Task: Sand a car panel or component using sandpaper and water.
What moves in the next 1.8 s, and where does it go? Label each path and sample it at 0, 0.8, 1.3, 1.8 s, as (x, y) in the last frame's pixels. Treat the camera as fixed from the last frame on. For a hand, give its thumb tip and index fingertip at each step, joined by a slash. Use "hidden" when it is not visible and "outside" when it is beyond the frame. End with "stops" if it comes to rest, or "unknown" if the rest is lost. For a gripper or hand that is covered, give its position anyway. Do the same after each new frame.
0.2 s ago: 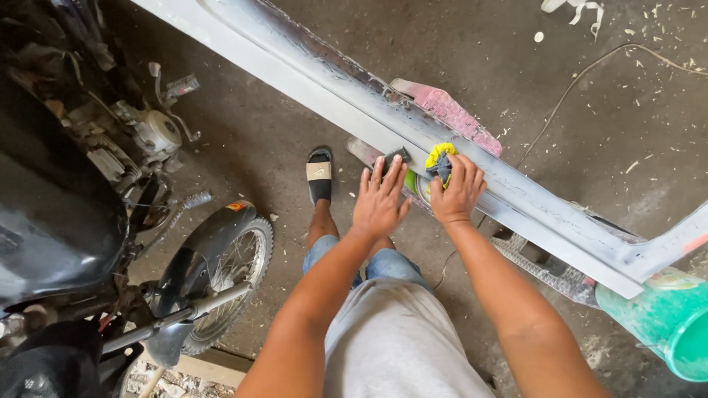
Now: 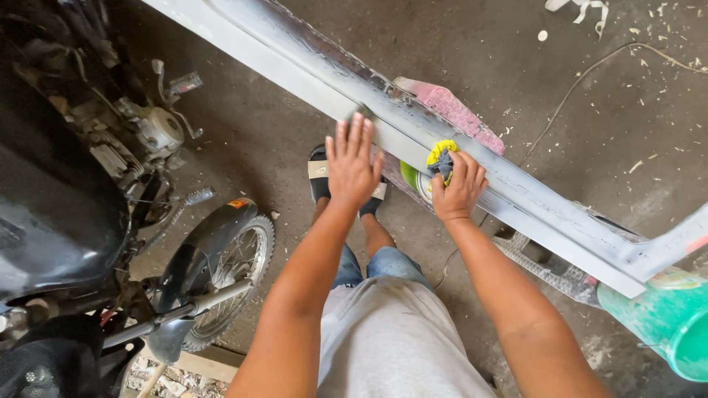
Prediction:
small dark sandpaper piece: (361, 115) (375, 119) (340, 91) (301, 63)
yellow and gray rag: (441, 159) (406, 133) (391, 122) (392, 119)
left hand: (381, 152)/(366, 120) (381, 159)/(377, 123) (354, 132)/(343, 96) (327, 100)/(306, 67)
right hand: (440, 179)/(453, 155) (407, 148)/(416, 125) (389, 143)/(396, 113) (389, 141)/(396, 111)

